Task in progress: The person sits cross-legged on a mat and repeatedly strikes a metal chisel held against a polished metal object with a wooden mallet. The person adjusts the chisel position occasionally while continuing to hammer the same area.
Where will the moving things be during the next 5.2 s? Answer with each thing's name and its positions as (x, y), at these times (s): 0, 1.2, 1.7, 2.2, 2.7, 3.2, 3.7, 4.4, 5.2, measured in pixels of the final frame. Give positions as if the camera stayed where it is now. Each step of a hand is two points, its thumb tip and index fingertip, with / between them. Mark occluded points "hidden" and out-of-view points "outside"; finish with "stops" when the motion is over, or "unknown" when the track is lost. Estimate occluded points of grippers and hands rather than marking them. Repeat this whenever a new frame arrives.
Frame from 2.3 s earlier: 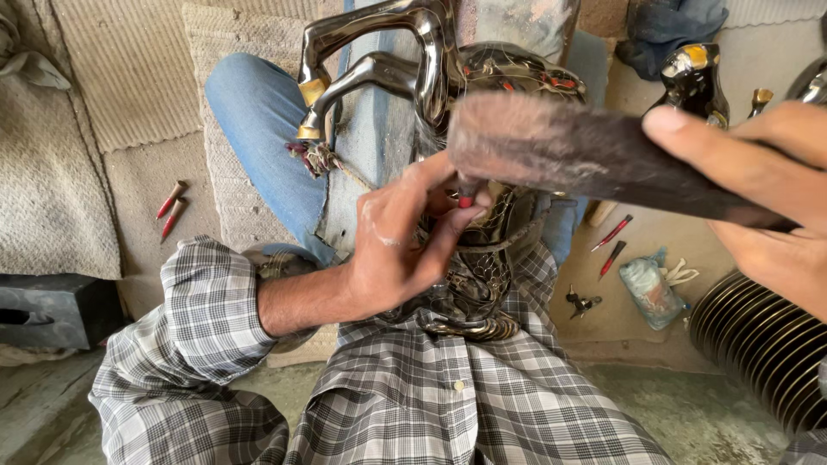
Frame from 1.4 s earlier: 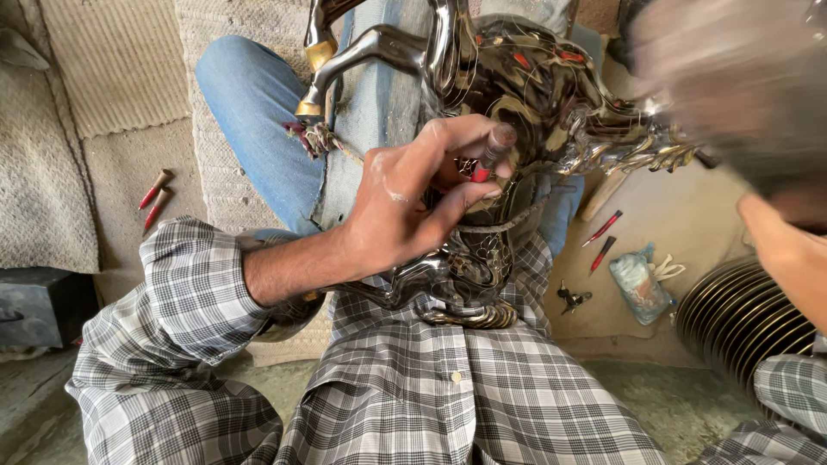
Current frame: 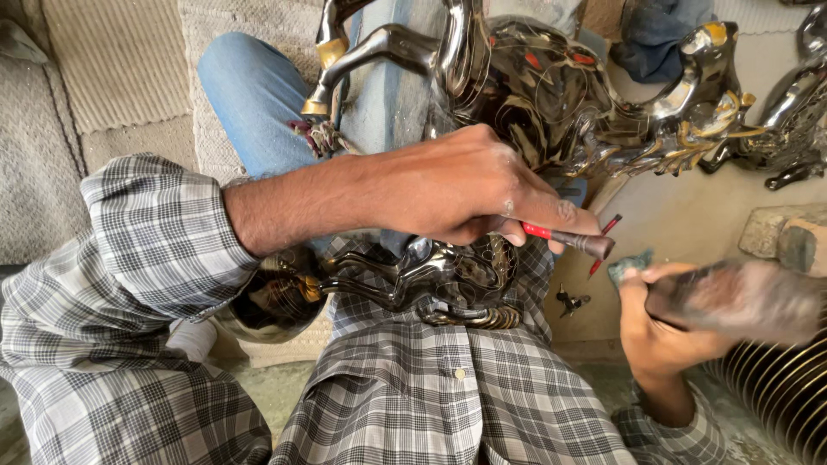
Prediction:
dark wooden mallet: (730, 300) (684, 254) (747, 248) (689, 171) (665, 140) (633, 157) (792, 149) (776, 212) (727, 392)
red-banded metal chisel: (558, 236) (562, 200) (562, 205) (520, 172) (489, 175) (470, 185) (525, 170) (555, 201) (537, 276)
left hand: (501, 228)/(606, 222) (510, 196)/(604, 169) (496, 201)/(599, 172) (499, 190)/(524, 140) (487, 195)/(485, 151) (488, 194)/(474, 159) (508, 198)/(537, 142) (527, 202)/(583, 169) (502, 260)/(576, 292)
right hand: (637, 273)/(672, 271) (639, 261)/(720, 245) (662, 243)/(777, 209) (696, 223)/(762, 137) (720, 201)/(717, 106) (735, 209)/(708, 121) (785, 224)/(812, 195) (687, 245)/(794, 192) (670, 282)/(724, 308)

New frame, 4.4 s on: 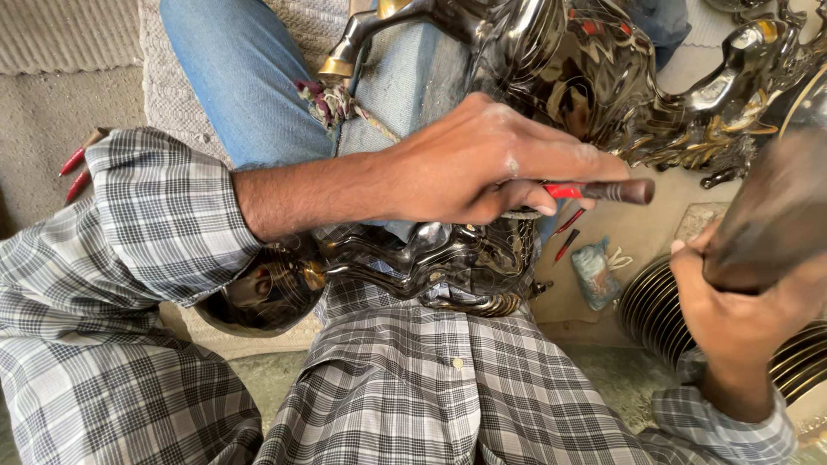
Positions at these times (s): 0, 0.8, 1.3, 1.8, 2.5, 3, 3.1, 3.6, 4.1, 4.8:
dark wooden mallet: (769, 213) (713, 375) (732, 292) (779, 298) (715, 185) (772, 143) (680, 184) (649, 167) (820, 176) (639, 239)
red-banded metal chisel: (588, 191) (562, 265) (599, 218) (592, 224) (577, 190) (529, 180) (510, 185) (489, 191) (564, 184) (554, 208)
left hand: (553, 192)/(625, 160) (523, 249)/(604, 282) (554, 223)/(646, 202) (547, 211)/(638, 208) (516, 183)/(600, 156) (521, 202)/(536, 154) (519, 206)/(524, 159) (508, 211)/(475, 181) (554, 210)/(596, 147) (517, 199)/(585, 189)
right hand: (682, 241)/(789, 195) (661, 275)/(717, 299) (678, 263)/(739, 268) (691, 245)/(779, 254) (742, 233)/(746, 213) (747, 219)/(739, 198) (748, 217)/(743, 198) (746, 214)/(750, 201) (763, 234)/(778, 231) (720, 271)/(748, 250)

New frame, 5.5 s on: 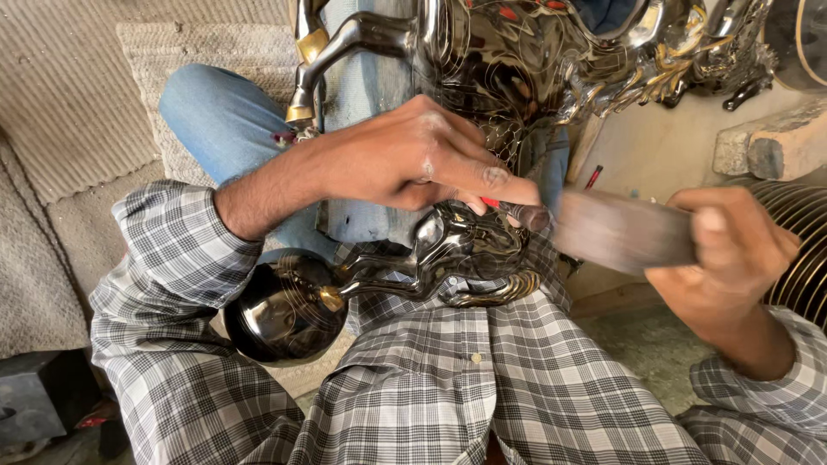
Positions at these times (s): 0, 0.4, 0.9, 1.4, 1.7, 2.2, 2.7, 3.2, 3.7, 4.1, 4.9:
dark wooden mallet: (629, 234) (622, 269) (664, 256) (752, 274) (683, 243) (740, 256) (693, 341) (573, 187) (586, 129) stops
red-banded metal chisel: (512, 212) (516, 224) (542, 185) (531, 209) (534, 203) (531, 209) (515, 233) (142, 222) (171, 264) (56, 198) (364, 203)
polished metal horse statue: (491, 110) (491, 110) (491, 110) (491, 110) (491, 110) (491, 110) (491, 110) (491, 110) (441, 136) (480, 87) (503, 47)
left hand: (465, 186)/(537, 191) (467, 190)/(549, 219) (499, 188)/(564, 169) (495, 212)/(560, 199) (496, 207)/(561, 189) (494, 214)/(560, 195) (472, 208)/(537, 234) (169, 216)/(161, 201) (198, 262)/(159, 249) (122, 227)/(46, 183) (404, 211)/(393, 192)
right hand: (654, 234)/(705, 214) (645, 233)/(688, 233) (647, 230)/(715, 258) (716, 225)/(747, 224) (693, 221)/(715, 221) (711, 220)/(729, 226) (666, 238)/(722, 234) (555, 206)/(596, 175) (475, 270)/(478, 261) (473, 242)/(473, 249) (520, 173)/(526, 152)

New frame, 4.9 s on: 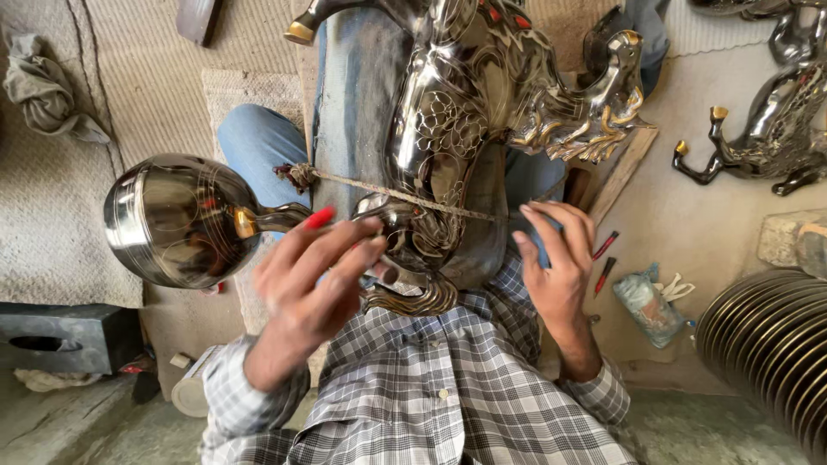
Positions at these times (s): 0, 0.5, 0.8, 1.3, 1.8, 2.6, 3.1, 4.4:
dark wooden mallet: (576, 189) (569, 212) (655, 225) (651, 237) (671, 281) (613, 121) (557, 125) (628, 177)
red-banded metal chisel: (346, 242) (406, 126) (432, 127) (487, 164) (499, 185) (416, 160) (403, 163) (503, 186)
left hand: (383, 254)/(374, 236) (420, 155)/(411, 108) (433, 156)/(432, 107) (457, 177)/(499, 140) (441, 183)/(527, 156) (419, 167)/(422, 143) (415, 177)/(392, 153) (447, 179)/(521, 160)
right hand: (520, 231)/(529, 212) (546, 246)/(567, 224) (610, 270)/(657, 233) (575, 270)/(621, 241) (626, 273)/(750, 267) (629, 218)/(642, 161) (612, 196)/(612, 146) (585, 232)/(642, 190)

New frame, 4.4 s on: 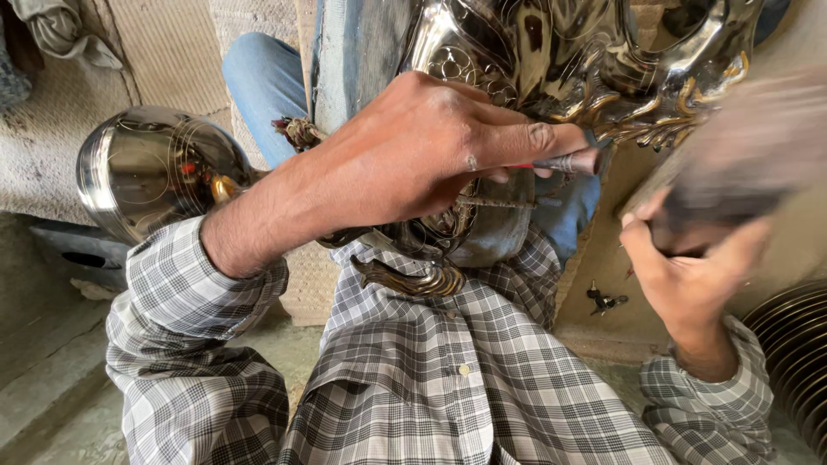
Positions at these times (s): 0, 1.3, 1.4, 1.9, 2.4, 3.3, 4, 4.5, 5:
dark wooden mallet: (737, 168) (495, 134) (469, 114) (579, 64) (611, 71) (644, 141) (702, 314) (692, 310) (714, 199)
red-banded metal chisel: (556, 163) hidden hidden (408, 131) (438, 130) (527, 154) (535, 226) (577, 150) (571, 160)
left hand: (484, 147)/(586, 133) (410, 162)/(374, 144) (416, 161)/(373, 142) (436, 144)/(395, 121) (445, 145)/(437, 116) (484, 160)/(548, 127) (497, 220)/(547, 212) (534, 156)/(597, 133) (530, 172)/(621, 148)
right hand: (643, 213)/(736, 173) (644, 106)/(636, 34) (624, 96)/(621, 22) (684, 131)/(654, 40) (669, 151)/(628, 66) (656, 197)/(717, 143) (595, 241)/(633, 242) (581, 241)/(634, 232) (582, 257)/(678, 235)

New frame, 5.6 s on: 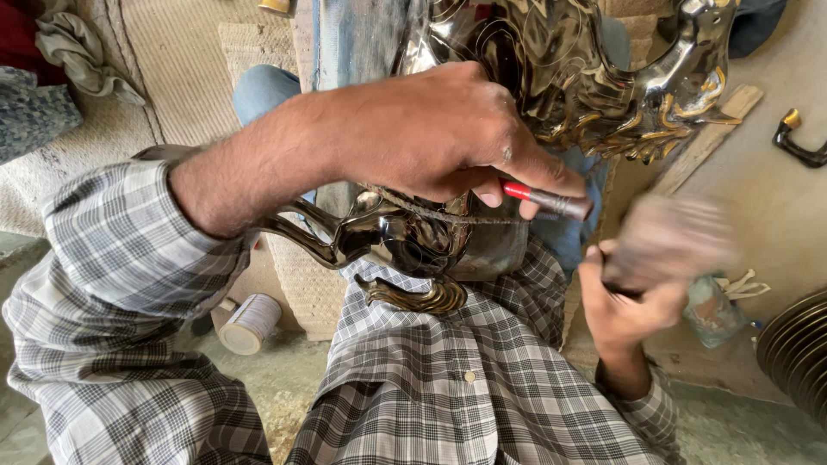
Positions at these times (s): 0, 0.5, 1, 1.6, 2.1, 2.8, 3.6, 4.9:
dark wooden mallet: (665, 243) (735, 148) (608, 99) (547, 84) (547, 118) (515, 94) (693, 110) (602, 138)
red-banded metal chisel: (543, 198) (534, 139) (455, 120) (411, 135) hidden hidden (480, 117) (433, 134)
left hand: (504, 206)/(582, 190) (491, 144)/(550, 106) (450, 123)/(463, 79) (423, 151)/(406, 125) (414, 152)/(374, 133) (416, 163)/(372, 132) (468, 146)/(488, 92) (451, 145)/(430, 102)
right hand: (600, 250)/(699, 260) (652, 214)/(758, 163) (693, 158)/(695, 120) (669, 158)/(612, 116) (666, 139)/(570, 101) (667, 165)/(592, 127) (687, 182)/(679, 94) (632, 195)/(688, 148)

